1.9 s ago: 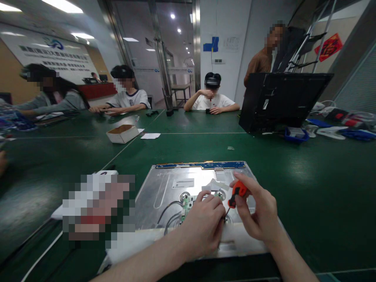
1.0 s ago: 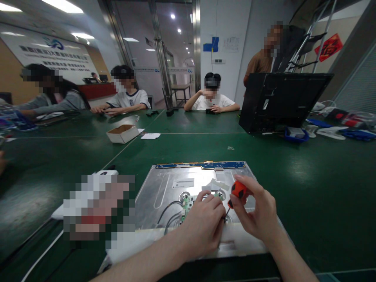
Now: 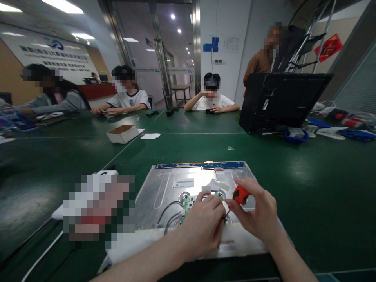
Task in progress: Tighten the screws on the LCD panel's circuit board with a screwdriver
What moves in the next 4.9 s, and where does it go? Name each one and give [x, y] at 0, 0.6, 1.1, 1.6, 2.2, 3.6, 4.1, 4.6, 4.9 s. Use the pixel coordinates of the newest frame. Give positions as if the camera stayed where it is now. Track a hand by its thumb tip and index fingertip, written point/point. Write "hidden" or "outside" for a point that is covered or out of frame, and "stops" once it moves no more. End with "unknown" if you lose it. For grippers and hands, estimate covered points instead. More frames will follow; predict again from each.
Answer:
orange and black screwdriver: [236, 201] [237, 201] [236, 199] [235, 198] [233, 198] [232, 196] [232, 197] [237, 199] [230, 195]
right hand: [231, 198]/[233, 183] [233, 197]/[233, 182] [239, 197]/[233, 178] [240, 200]/[233, 176] [235, 200]/[231, 180] [235, 197]/[234, 184] [235, 197]/[236, 183] [231, 198]/[240, 183] [235, 194]/[231, 181]

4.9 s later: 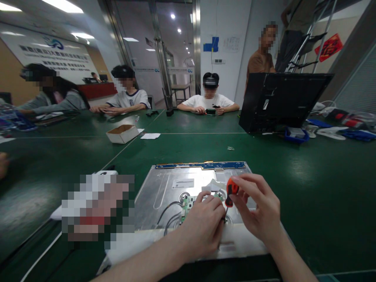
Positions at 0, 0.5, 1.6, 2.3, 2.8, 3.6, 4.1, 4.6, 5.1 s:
orange and black screwdriver: [230, 196] [237, 199] [230, 196] [233, 197] [237, 199] [237, 199] [236, 200] [231, 196] [235, 199]
right hand: [235, 195]/[231, 182] [234, 198]/[243, 185] [236, 195]/[232, 183] [236, 197]/[237, 182] [233, 198]/[241, 182] [233, 200]/[242, 184] [231, 201]/[240, 186] [236, 199]/[232, 183] [234, 200]/[239, 185]

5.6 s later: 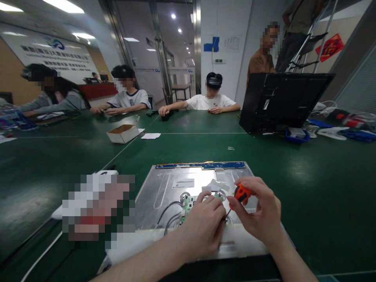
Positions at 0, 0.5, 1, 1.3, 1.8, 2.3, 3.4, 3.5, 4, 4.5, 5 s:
right hand: [232, 198]/[239, 186] [233, 200]/[238, 183] [235, 199]/[237, 184] [234, 199]/[236, 183] [236, 198]/[235, 182] [233, 198]/[240, 184] [235, 200]/[232, 182] [231, 201]/[235, 183] [236, 200]/[233, 180] [233, 200]/[231, 183] [232, 199]/[231, 179]

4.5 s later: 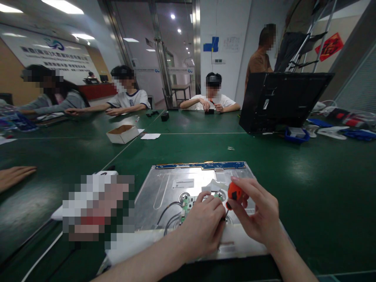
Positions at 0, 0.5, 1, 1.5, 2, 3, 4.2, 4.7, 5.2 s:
orange and black screwdriver: [231, 198] [231, 198] [232, 198] [232, 199] [234, 200] [232, 200] [240, 199] [218, 175] [197, 171]
left hand: [223, 223]/[229, 219] [224, 223]/[229, 218] [223, 222]/[230, 218] [223, 222]/[229, 217] [224, 223]/[231, 217] [225, 221]/[230, 215] [225, 225]/[224, 210] [185, 194]/[186, 197] [188, 198]/[188, 200]
right hand: [233, 200]/[230, 183] [232, 199]/[230, 180] [235, 202]/[232, 182] [234, 199]/[232, 184] [232, 201]/[234, 184] [231, 200]/[229, 184] [237, 200]/[245, 183] [215, 175]/[223, 159] [196, 168]/[201, 155]

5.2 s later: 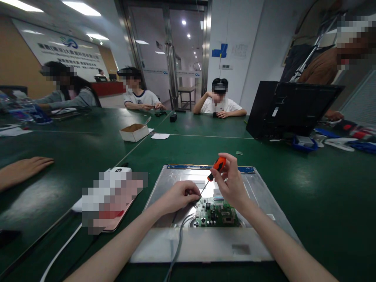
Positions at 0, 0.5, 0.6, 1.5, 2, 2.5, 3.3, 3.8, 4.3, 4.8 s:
orange and black screwdriver: [214, 172] [212, 177] [211, 177] [203, 176] [203, 176] [205, 176] [252, 160] [260, 209] [273, 204] [293, 197]
silver LCD panel with green circuit board: [211, 210] [211, 210] [211, 210] [211, 210] [211, 210] [211, 210] [211, 210] [210, 210] [227, 208] [270, 209]
left hand: [200, 198]/[200, 200] [199, 198]/[199, 200] [198, 198]/[199, 200] [198, 198]/[198, 200] [198, 199]/[198, 201] [197, 199]/[199, 202] [187, 180]/[188, 183] [167, 223]/[172, 201] [181, 226]/[189, 201] [235, 265]/[236, 220]
right hand: [213, 169]/[218, 157] [212, 175]/[214, 162] [211, 176]/[214, 162] [204, 177]/[202, 160] [202, 178]/[202, 160] [203, 177]/[206, 161] [246, 164]/[244, 152] [258, 207]/[250, 199] [269, 202]/[266, 205] [283, 192]/[285, 195]

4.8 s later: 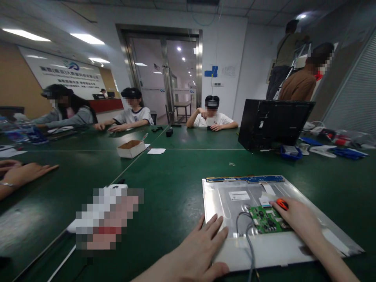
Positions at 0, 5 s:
orange and black screwdriver: [283, 204] [323, 192]
silver LCD panel with green circuit board: [262, 217] [335, 187]
left hand: [229, 276]/[230, 230] [268, 247]/[262, 232]
right hand: [273, 200]/[277, 203] [318, 191]/[326, 205]

